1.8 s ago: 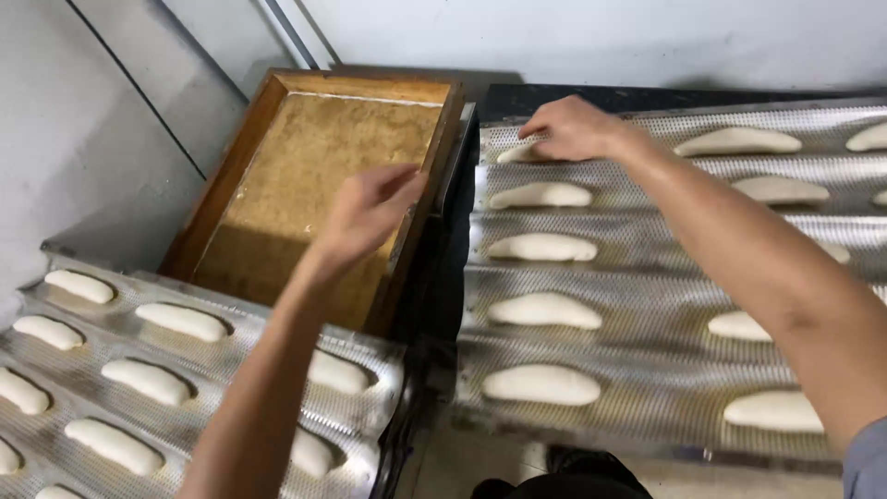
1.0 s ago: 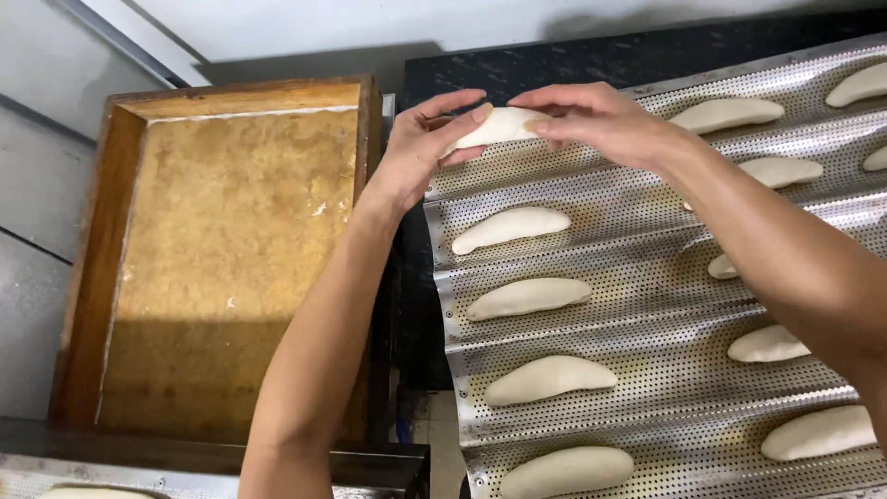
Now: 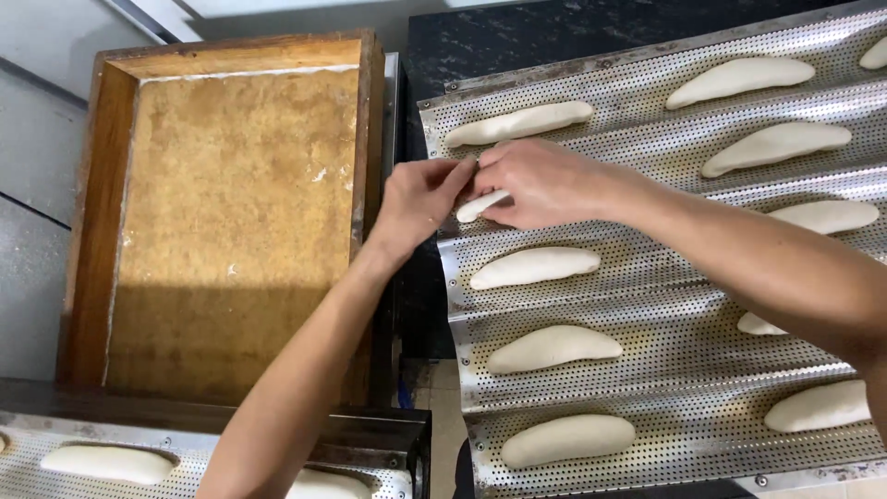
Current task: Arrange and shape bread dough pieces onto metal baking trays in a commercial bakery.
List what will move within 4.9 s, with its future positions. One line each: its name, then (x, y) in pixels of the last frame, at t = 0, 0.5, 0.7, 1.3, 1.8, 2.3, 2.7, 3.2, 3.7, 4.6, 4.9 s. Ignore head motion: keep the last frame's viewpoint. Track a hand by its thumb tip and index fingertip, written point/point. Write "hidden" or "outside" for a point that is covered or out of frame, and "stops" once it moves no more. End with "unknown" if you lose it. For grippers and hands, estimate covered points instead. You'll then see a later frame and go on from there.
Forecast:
oblong dough piece: (488, 204) (493, 174) (507, 175) (522, 169) (461, 136) stops
oblong dough piece: (535, 266) (535, 266) (535, 266) (535, 266) (535, 236) (537, 218) (534, 219) (513, 151) stops
oblong dough piece: (554, 348) (554, 348) (554, 348) (554, 348) (554, 348) (554, 348) (554, 348) (519, 290) (550, 252) (538, 259) (575, 277)
oblong dough piece: (568, 439) (568, 439) (568, 439) (568, 439) (568, 439) (568, 439) (568, 439) (568, 439) (568, 439) (568, 439) (511, 332)
left hand: (471, 166)/(474, 169) (486, 166)/(486, 153) (480, 171)/(487, 156) (468, 181)/(452, 167) (523, 218)/(525, 232) (496, 222)/(504, 206) (473, 231)/(468, 218) (509, 258)/(520, 265) (534, 252)/(533, 221) (475, 268)/(470, 251) (504, 303)/(502, 287)
right hand: (488, 220)/(475, 197) (527, 196)/(515, 161) (547, 173)/(530, 149) (562, 209)/(556, 181) (551, 268)/(539, 223) (583, 221)/(565, 197) (603, 223)/(600, 200) (529, 310)/(526, 293) (594, 276)/(570, 229) (623, 265)/(617, 238) (527, 350)/(514, 319)

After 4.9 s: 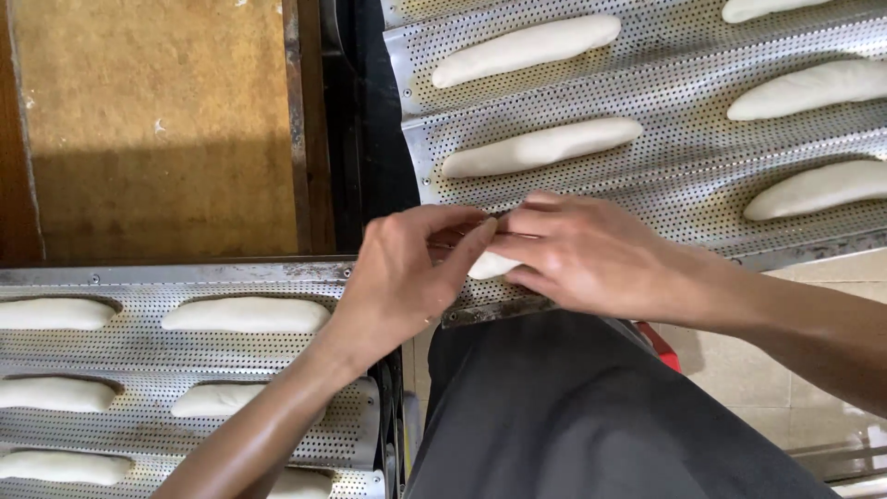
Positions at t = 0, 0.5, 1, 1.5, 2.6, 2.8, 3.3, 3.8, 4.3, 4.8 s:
oblong dough piece: (495, 262) (516, 231) (558, 224) (584, 214) (646, 269) stops
left hand: (486, 230)/(483, 213) (514, 233)/(512, 202) (468, 243)/(473, 219) (458, 262)/(457, 240) outside outside outside outside outside outside
right hand: (511, 281)/(497, 248) (563, 255)/(551, 212) (635, 210)/(613, 182) (642, 212)/(629, 188) outside outside outside (649, 35)/(629, 1) (674, 27)/outside outside

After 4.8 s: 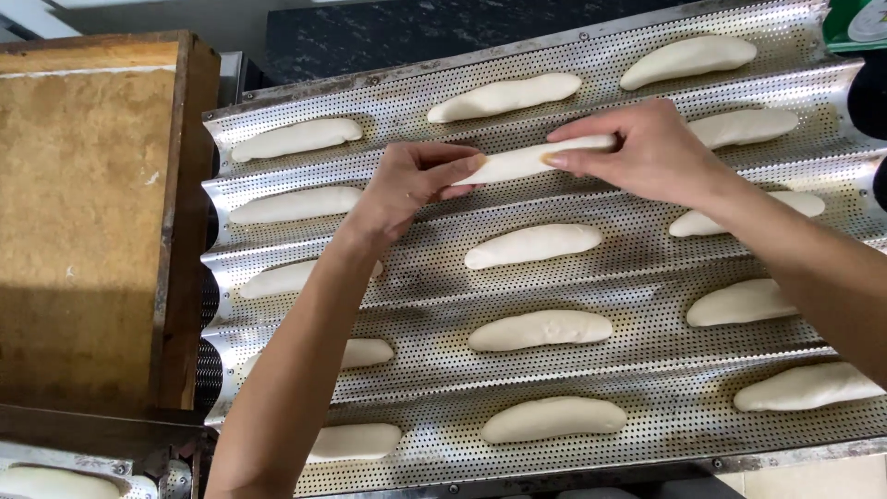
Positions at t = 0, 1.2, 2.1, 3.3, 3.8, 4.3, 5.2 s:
oblong dough piece: (524, 162) (462, 85) stops
oblong dough piece: (534, 245) (516, 196) (509, 194) stops
oblong dough piece: (541, 330) (541, 330) (508, 275) (514, 265) (516, 277) stops
oblong dough piece: (554, 419) (554, 419) (554, 419) (554, 419) (492, 320) (512, 290) (524, 365)
left hand: (474, 164)/(477, 151) (519, 198)/(515, 176) (482, 242)/(480, 227) (463, 267)/(452, 254) (491, 303)/(492, 284) (530, 284)/(525, 255) (458, 323)/(448, 299)
right hand: (561, 165)/(552, 140) (566, 226)/(550, 187) (534, 288)/(525, 258) (612, 267)/(608, 242) (524, 343)/(515, 314) (579, 309)/(563, 269) (625, 224)/(606, 196)

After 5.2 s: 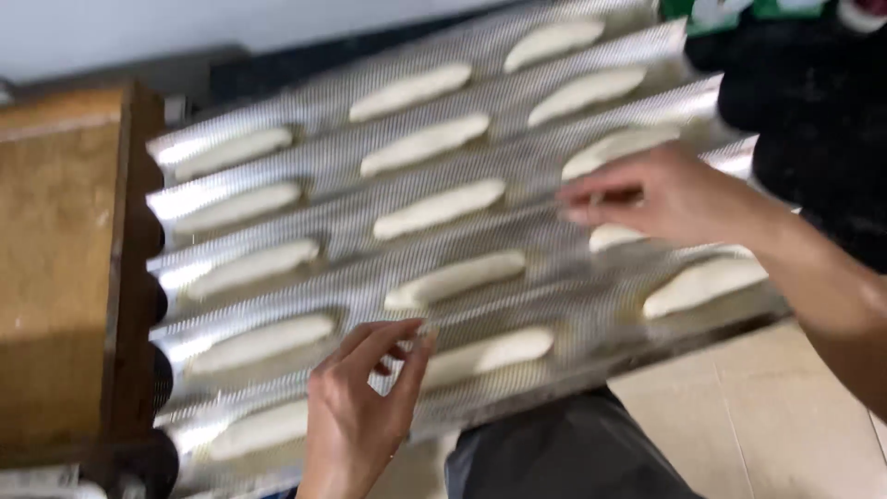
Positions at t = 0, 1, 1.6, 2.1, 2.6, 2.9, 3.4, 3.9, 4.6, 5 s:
oblong dough piece: (553, 43) (547, 1) (548, 52) outside stops
oblong dough piece: (586, 94) (586, 94) (586, 94) (557, 97) (556, 106) (547, 83) (571, 95) (587, 36) stops
oblong dough piece: (619, 147) (619, 147) (619, 147) (619, 147) (619, 147) (619, 147) (619, 147) (552, 173) (561, 140) (551, 154)
left hand: (430, 337)/(420, 314) (497, 26)/(496, 27) (460, 92)/(454, 86) (482, 94)/(474, 90) (529, 144)/(517, 124) (506, 92)/(507, 96) (489, 152)/(476, 131) (539, 151)/(537, 169) (510, 157)/(508, 151) (481, 186)/(470, 175)
right hand: (580, 226)/(561, 201) (554, 58)/(534, 30) (605, 65)/(595, 44) (528, 154)/(519, 131) (559, 146)/(543, 114) (582, 103)/(556, 81) (625, 116)/(609, 91) (552, 207)/(539, 190) (604, 142)/(588, 125) (620, 151)/(615, 128)

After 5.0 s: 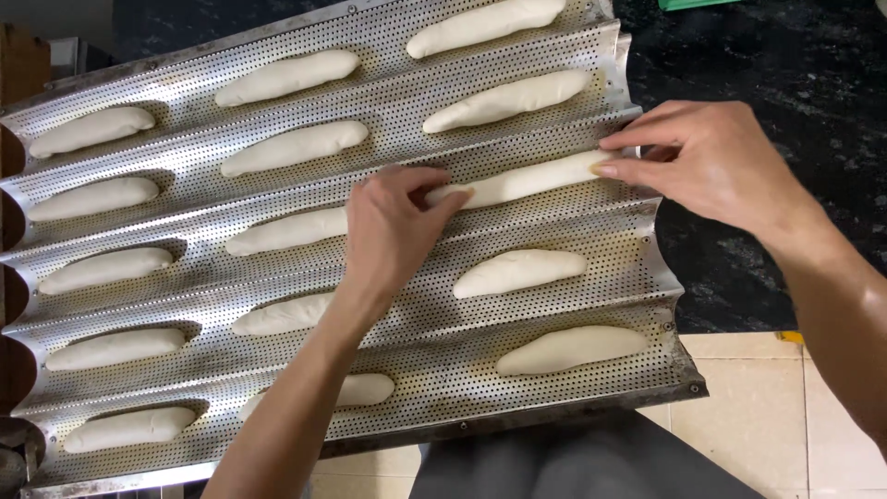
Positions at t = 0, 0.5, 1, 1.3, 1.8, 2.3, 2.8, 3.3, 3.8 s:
oblong dough piece: (527, 180) (576, 160) stops
oblong dough piece: (520, 272) (514, 255) (557, 243) (586, 226) (576, 234) (543, 209) stops
oblong dough piece: (572, 348) (572, 348) (572, 348) (572, 348) (572, 348) (562, 287) (559, 281) (548, 267) (542, 258)
left hand: (459, 194)/(449, 180) (504, 232)/(501, 214) (558, 247)/(552, 215) (547, 243)/(545, 211) (493, 246)/(482, 230) (531, 264)/(525, 238) (555, 285)/(538, 263) (501, 271)/(496, 254) (477, 278)/(465, 266)
right hand: (606, 170)/(604, 144) (537, 279)/(530, 250) (594, 270)/(572, 224) (618, 228)/(604, 193) (649, 227)/(648, 198) (587, 302)/(562, 268) (588, 301)/(571, 258) (596, 262)/(581, 235) (622, 268)/(611, 246)

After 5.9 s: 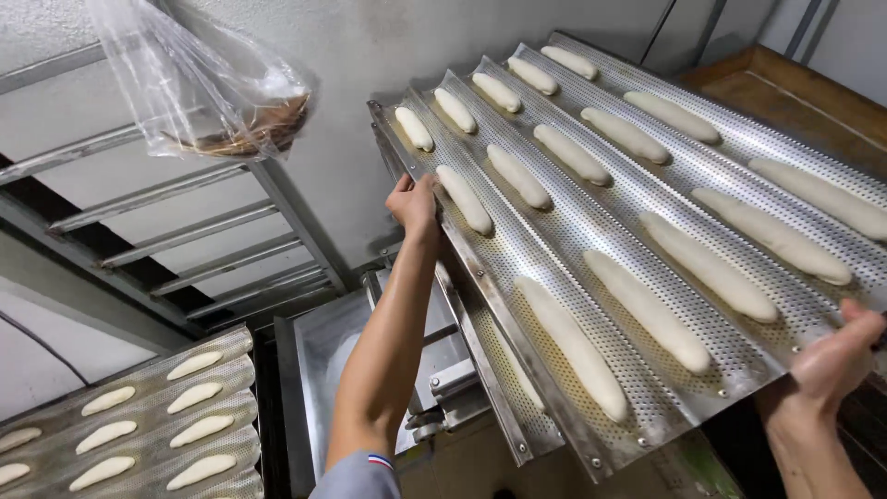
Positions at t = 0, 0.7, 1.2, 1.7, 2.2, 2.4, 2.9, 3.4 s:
perforated metal baguette tray: (610, 215) (486, 174) (464, 177) (464, 177) (464, 177) hidden hidden hidden
left hand: (429, 176)/(421, 168) (353, 170)/(354, 158) (692, 78)/(692, 51) outside outside outside outside outside
right hand: (865, 322)/(835, 307) (743, 303)/(728, 346) outside outside outside outside outside outside

